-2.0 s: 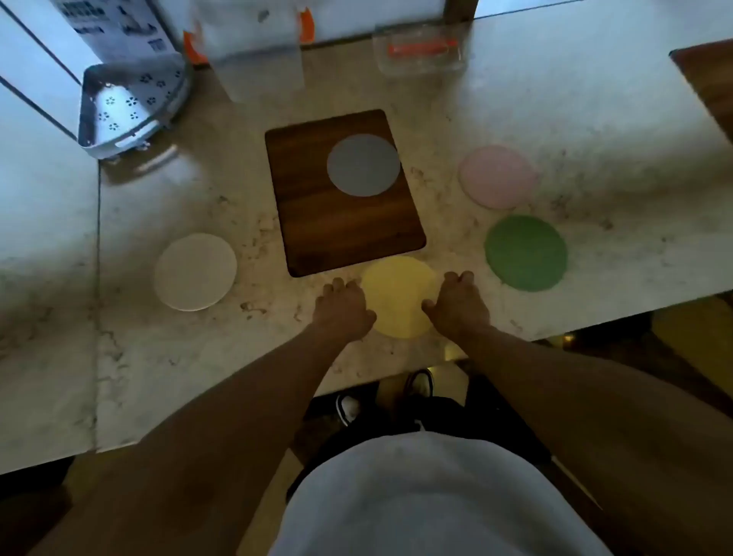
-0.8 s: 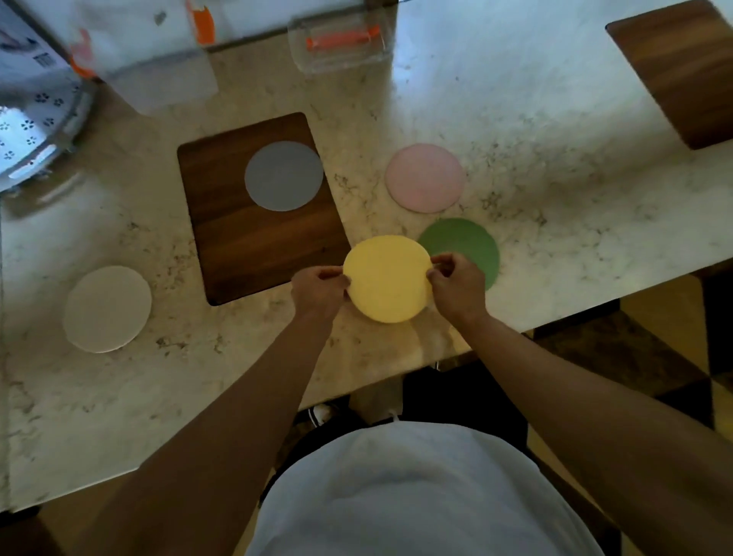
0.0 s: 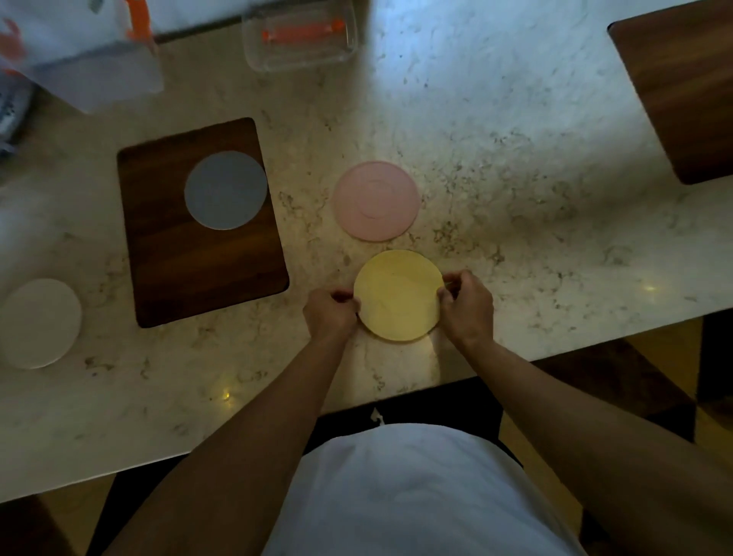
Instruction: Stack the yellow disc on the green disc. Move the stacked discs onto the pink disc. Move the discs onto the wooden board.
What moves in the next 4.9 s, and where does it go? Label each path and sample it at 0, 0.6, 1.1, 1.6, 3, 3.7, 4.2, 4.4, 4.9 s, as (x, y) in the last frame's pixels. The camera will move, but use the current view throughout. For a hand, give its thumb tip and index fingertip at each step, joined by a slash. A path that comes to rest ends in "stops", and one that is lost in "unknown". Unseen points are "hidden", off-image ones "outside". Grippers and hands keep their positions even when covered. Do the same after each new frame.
yellow disc: (399, 296) (399, 294) (399, 294) (397, 292) (375, 199) (372, 200) (256, 209) (224, 201) (221, 188)
left hand: (361, 300)/(356, 295) (358, 298)/(362, 298) (364, 289)/(361, 296) (365, 287)/(354, 284) (337, 198)/(332, 197) (344, 199)/(330, 195) (226, 214)/(218, 209) (185, 203)/(183, 201) (183, 197)/(179, 195)
right hand: (443, 288)/(444, 280) (444, 284)/(446, 282) (443, 277)/(443, 281) (434, 274)/(441, 273) (410, 187)/(420, 181) (404, 192)/(407, 182) (289, 188)/(287, 182) (255, 178)/(257, 174) (253, 166)/(256, 162)

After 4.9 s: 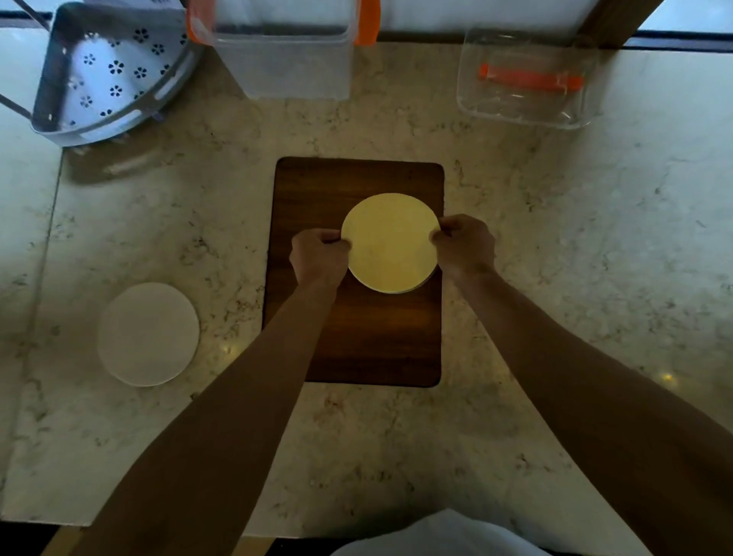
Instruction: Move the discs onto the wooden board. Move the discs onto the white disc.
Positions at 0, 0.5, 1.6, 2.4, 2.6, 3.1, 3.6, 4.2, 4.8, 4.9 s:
yellow disc: (391, 242) (393, 244) (392, 247) (357, 374) (313, 399) (147, 373) (131, 338) stops
left hand: (346, 242)/(339, 234) (346, 244)/(339, 236) (357, 244)/(346, 237) (307, 367)/(298, 378) (253, 395)/(243, 405) (86, 376)/(86, 377) (81, 341)/(89, 335) (89, 339)/(88, 349) (85, 353)/(70, 362) (90, 353)/(79, 361)
right hand: (437, 230)/(437, 222) (446, 235)/(436, 240) (433, 231)/(437, 245) (389, 344)/(395, 357) (343, 365)/(347, 377) (184, 347)/(196, 341) (169, 315)/(178, 310) (182, 307)/(190, 314) (180, 312)/(192, 315) (183, 314)/(193, 321)

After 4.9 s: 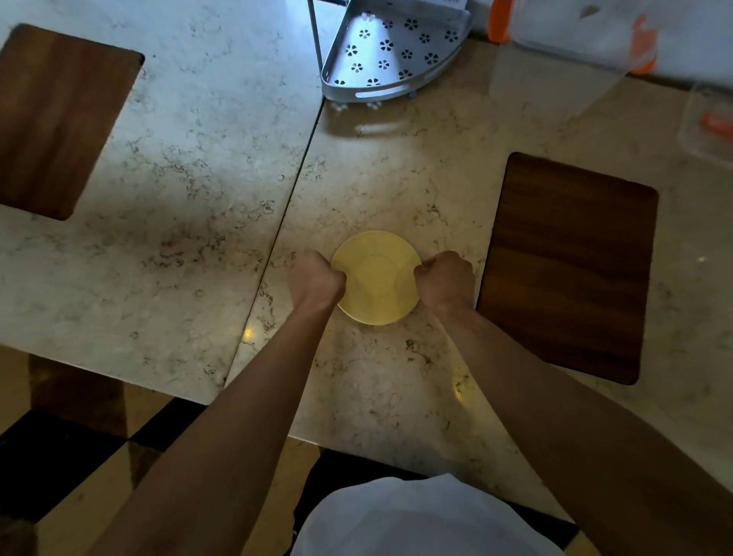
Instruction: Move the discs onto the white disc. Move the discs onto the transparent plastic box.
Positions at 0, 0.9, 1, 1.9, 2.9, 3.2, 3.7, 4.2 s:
yellow disc: (376, 277) (399, 280) (414, 276) (602, 44) outside (581, 5) (583, 1) (579, 8)
left hand: (335, 281)/(333, 285) (370, 256)/(363, 259) (386, 249)/(379, 255) (569, 13)/(554, 15) outside outside outside outside
right hand: (422, 266)/(421, 275) (438, 270)/(440, 274) (451, 268)/(454, 275) (661, 35)/(657, 52) (623, 12)/(631, 4) stops

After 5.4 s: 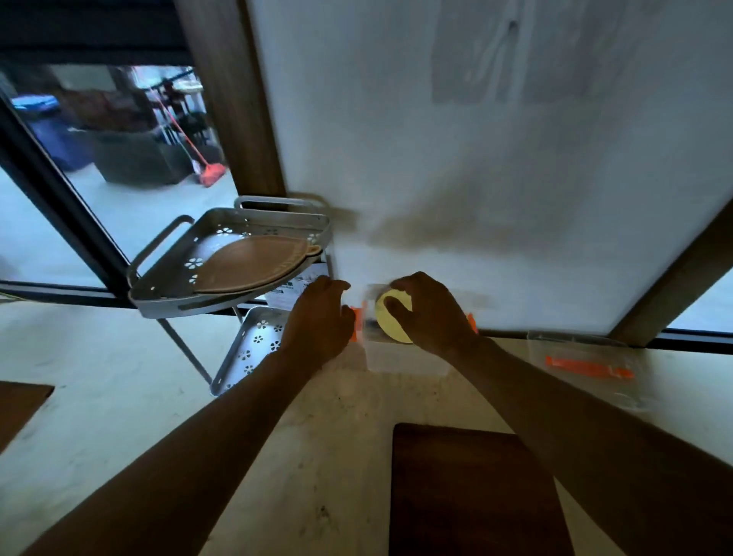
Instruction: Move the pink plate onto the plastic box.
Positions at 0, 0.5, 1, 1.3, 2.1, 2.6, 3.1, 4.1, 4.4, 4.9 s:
pink plate with lettering and hanging tab: (251, 264) (251, 264) (260, 258) (260, 260) (348, 324) (409, 339) (423, 314) (411, 308) stops
left hand: (349, 306)/(346, 284) (247, 295)/(240, 273) (244, 285)/(249, 282) (239, 277)/(243, 276) (297, 297)/(290, 238) (329, 309)/(325, 311) (359, 277)/(358, 276) (374, 286)/(374, 286) (377, 294)/(378, 294) (380, 289)/(381, 289)
right hand: (389, 299)/(394, 285) (283, 285)/(295, 304) (274, 271)/(273, 277) (269, 262)/(261, 266) (349, 277)/(370, 305) (462, 291)/(448, 308) (485, 263)/(493, 269) (440, 291)/(442, 289) (436, 300)/(438, 299) (437, 293)/(439, 292)

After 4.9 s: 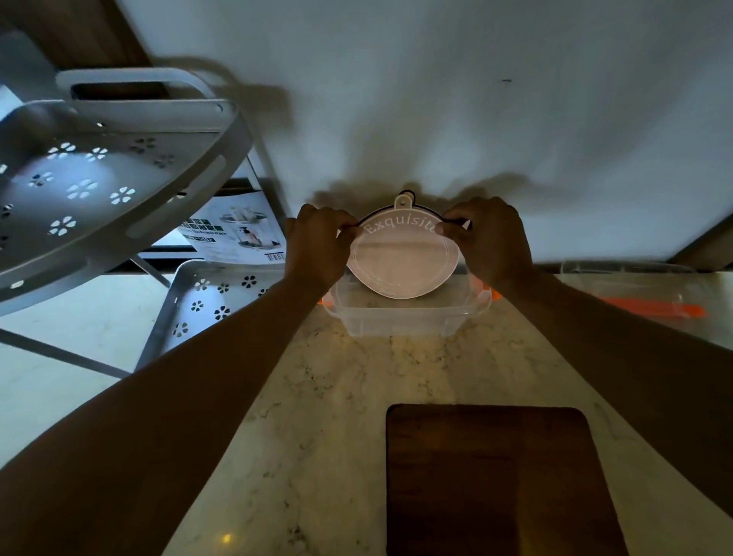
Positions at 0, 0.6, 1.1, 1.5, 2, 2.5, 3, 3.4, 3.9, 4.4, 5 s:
left hand: (352, 225)/(355, 224) (358, 232)/(354, 225) (360, 234)/(353, 225) (374, 240)/(366, 223) (366, 229)/(363, 220) (366, 233)/(363, 227) (375, 255)/(369, 225) (373, 241)/(370, 227) (377, 241)/(371, 227) (371, 248)/(370, 237) (360, 230)/(363, 219)
right hand: (438, 224)/(441, 222) (437, 224)/(442, 221) (438, 227)/(446, 220) (437, 235)/(440, 216) (436, 231)/(437, 214) (434, 233)/(434, 224) (436, 236)/(441, 227) (431, 249)/(446, 230) (433, 243)/(443, 227) (433, 247)/(435, 224) (433, 226)/(428, 214)

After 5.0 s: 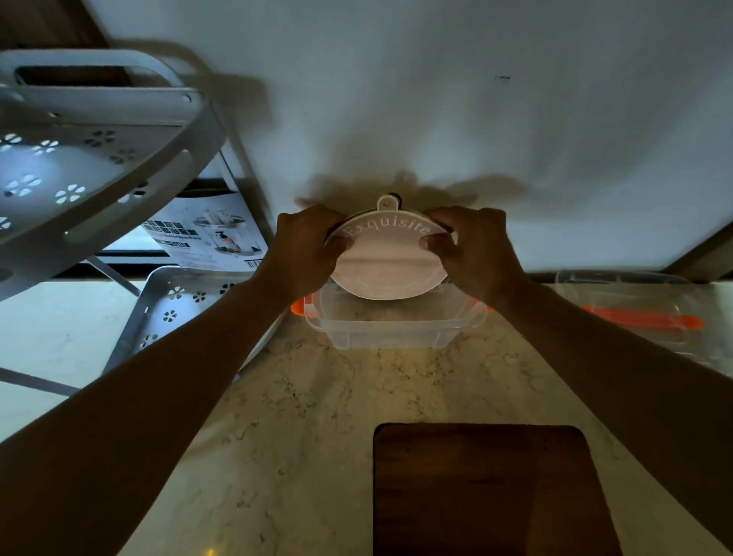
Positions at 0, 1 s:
left hand: (346, 235)/(349, 224) (352, 251)/(353, 237)

